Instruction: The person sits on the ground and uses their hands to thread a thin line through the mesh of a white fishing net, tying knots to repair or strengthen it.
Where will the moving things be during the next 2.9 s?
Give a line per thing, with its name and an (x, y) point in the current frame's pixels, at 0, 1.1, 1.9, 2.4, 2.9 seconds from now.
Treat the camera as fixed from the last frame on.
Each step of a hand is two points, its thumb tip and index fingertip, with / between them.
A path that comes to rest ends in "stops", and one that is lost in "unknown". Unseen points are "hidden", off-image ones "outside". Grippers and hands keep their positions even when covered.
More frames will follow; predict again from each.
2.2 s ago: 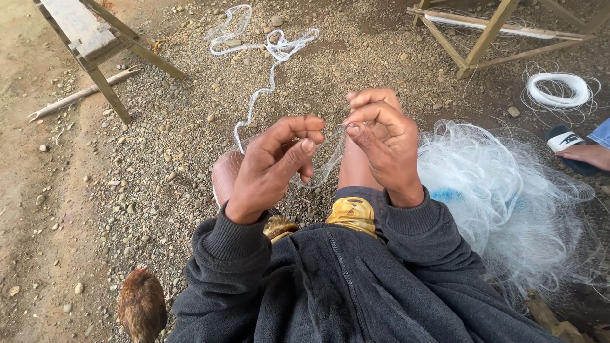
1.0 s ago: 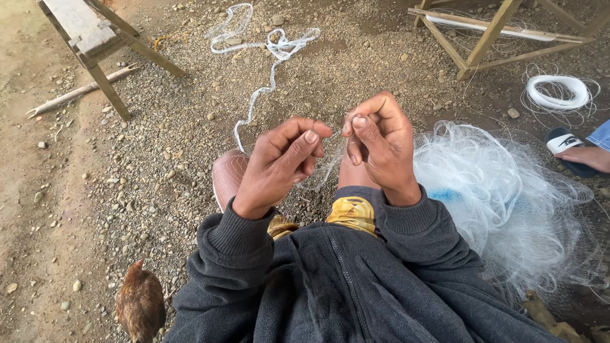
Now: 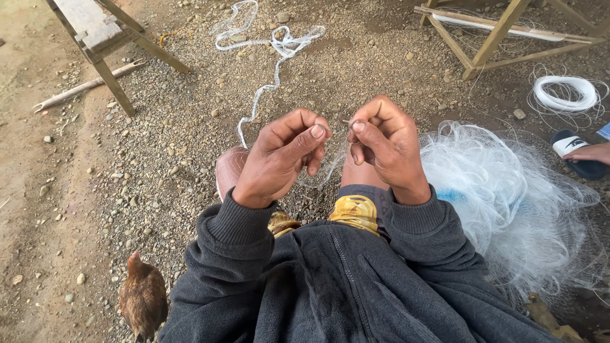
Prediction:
thin nylon line: (341, 124) (341, 132) (329, 128) (338, 122) (351, 118)
left hand: (320, 129)/(328, 131) (330, 134)/(335, 132) (321, 125)/(325, 126) (312, 123)/(328, 114) (314, 140)/(323, 119)
right hand: (355, 122)/(352, 123) (344, 135)/(343, 138) (330, 137)/(330, 125) (348, 120)/(343, 127) (365, 108)/(359, 112)

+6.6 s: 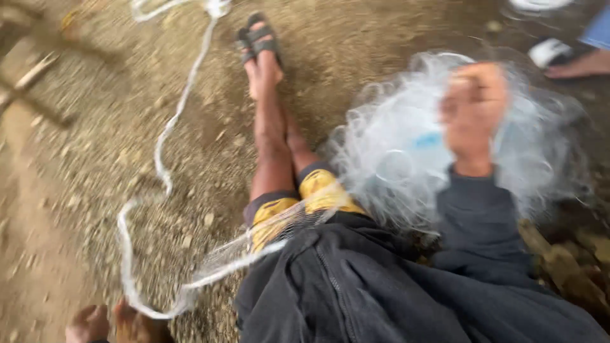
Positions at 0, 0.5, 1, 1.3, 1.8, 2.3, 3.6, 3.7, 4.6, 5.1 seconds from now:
white fishing net: (438, 148) (456, 153) (454, 144) (453, 145) (470, 151) (479, 152) (463, 145) (462, 145) (464, 154) (474, 163)
thin nylon line: hidden (368, 118) (383, 100) (370, 116) (366, 116) (357, 122) (326, 122) (326, 122) (328, 122) (330, 113)
left hand: (101, 288)/(102, 285) (301, 174)/(302, 166) (286, 163)/(286, 153) (311, 152)/(315, 143) (343, 139)/(347, 129) (343, 133)/(346, 129) (308, 129)/(314, 130) (307, 129)/(313, 129) (311, 121)/(315, 124) (318, 116)/(320, 118)
right hand: (463, 71)/(466, 78) (378, 114)/(374, 118) (393, 93)/(388, 97) (383, 106)/(378, 110) (380, 109)/(375, 112) (380, 108)/(372, 111) (353, 121)/(342, 114) (351, 124)/(340, 113) (344, 117)/(342, 113) (348, 101)/(343, 95)

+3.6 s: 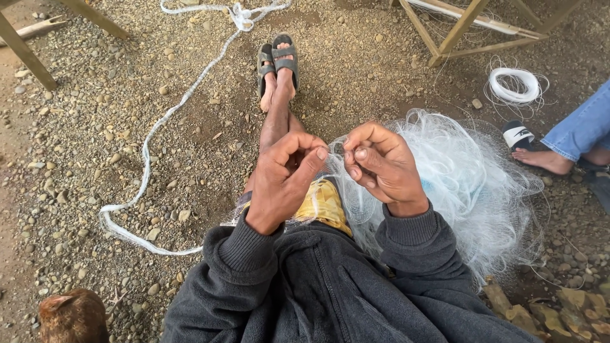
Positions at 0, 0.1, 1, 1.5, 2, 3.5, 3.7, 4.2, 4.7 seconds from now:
white fishing net: (443, 189) (443, 188) (444, 195) (451, 204) (447, 203) (448, 205) (447, 202) (436, 198) (430, 196)
thin nylon line: (336, 148) (336, 148) (339, 148) (343, 140) (342, 147) (342, 141) (342, 137) (354, 154) (359, 157)
left hand: (322, 149)/(327, 152) (321, 148)/(326, 150) (326, 143)/(327, 147) (334, 140)/(334, 143) (338, 136)/(337, 137) (335, 154)/(336, 136) (339, 152)/(341, 136) (350, 159)/(354, 154) (356, 164)/(357, 157)
right hand: (357, 152)/(348, 145) (355, 154)/(347, 144) (353, 147)/(352, 143) (360, 134)/(356, 129) (346, 148)/(356, 116) (361, 119)/(358, 120) (352, 124)/(348, 124) (366, 142)/(362, 139) (369, 145)/(367, 144)

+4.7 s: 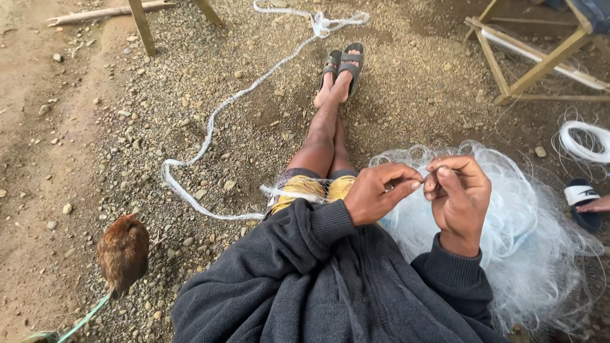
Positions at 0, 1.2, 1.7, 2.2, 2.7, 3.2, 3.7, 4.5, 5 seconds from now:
white fishing net: (496, 233) (427, 212) (441, 206) (435, 209) (473, 209) (501, 216) (517, 230) (497, 224) (496, 221)
thin nylon line: (425, 177) (438, 184) (447, 183) (439, 185) (427, 180) (409, 184) (409, 170) (413, 176) (418, 176)
left hand: (421, 183)/(424, 177) outside (401, 293)/(409, 300) (426, 314)/(429, 314) (392, 237)/(396, 241) (410, 185)/(411, 159) (398, 168)/(402, 171) (382, 149)/(388, 152) (392, 159)/(398, 161)
right hand: (439, 168)/(437, 167) (451, 177)/(451, 182) (455, 181)/(456, 184) (446, 182)/(448, 185) (434, 178)/(435, 180) (413, 183)/(410, 182) (422, 180)/(415, 171) (444, 180)/(439, 176) (450, 183)/(446, 182)

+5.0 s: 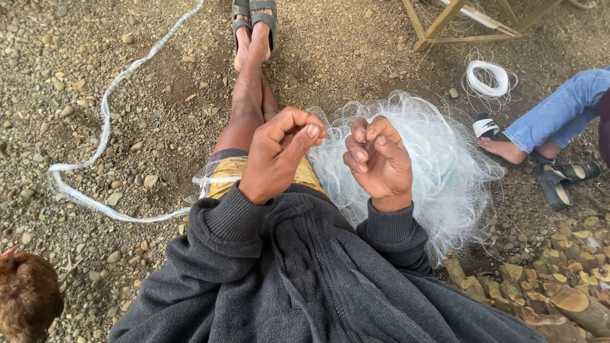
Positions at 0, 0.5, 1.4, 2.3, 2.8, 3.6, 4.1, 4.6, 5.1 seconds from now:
white fishing net: (419, 171) (411, 171) (416, 173) (440, 180) stops
thin nylon line: (345, 138) (370, 126) (368, 126) (306, 123) (314, 94) (300, 106) (323, 139) (329, 138) (325, 131)
left hand: (316, 126)/(323, 127) (346, 93)/(351, 96) (353, 107)/(354, 111) (273, 94)/(276, 101) (243, 86)/(242, 58) (318, 137)/(323, 123) (323, 140)/(327, 124) (325, 138)/(330, 128) (317, 127)/(325, 119)
right hand: (377, 140)/(372, 139) (390, 143)/(385, 143) (380, 143)/(377, 144) (345, 148)/(341, 140) (343, 137)/(341, 130) (334, 140)/(330, 129) (327, 140)/(323, 132) (323, 140)/(331, 127) (327, 133)/(317, 129)

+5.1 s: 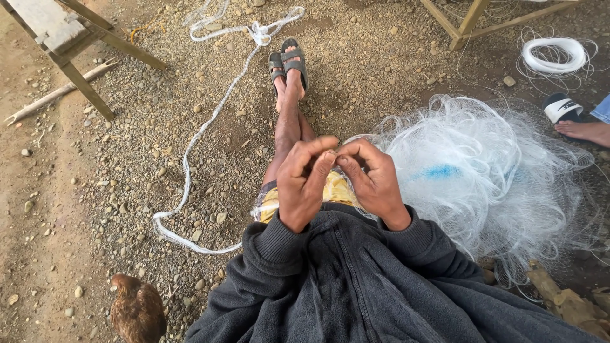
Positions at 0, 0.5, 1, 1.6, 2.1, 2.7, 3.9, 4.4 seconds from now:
white fishing net: (467, 181) (467, 184) (465, 183) (465, 184) (466, 184) (465, 184) (417, 158) (401, 163)
thin nylon line: (336, 154) (340, 154) (329, 155) (327, 154) (328, 152) (327, 154) (335, 153) (335, 174)
left hand: (325, 152)/(332, 143) (321, 150)/(326, 143) (319, 149)/(320, 140) (328, 159)/(332, 140) (327, 155)/(332, 143) (309, 147)/(319, 145) (313, 144)/(321, 144) (308, 175)/(315, 181)
right hand: (341, 156)/(331, 153) (359, 144)/(350, 144) (343, 154)/(338, 149) (337, 155)/(333, 147) (338, 156)/(329, 143) (336, 157)/(330, 143) (355, 158)/(347, 163) (357, 168)/(353, 173)

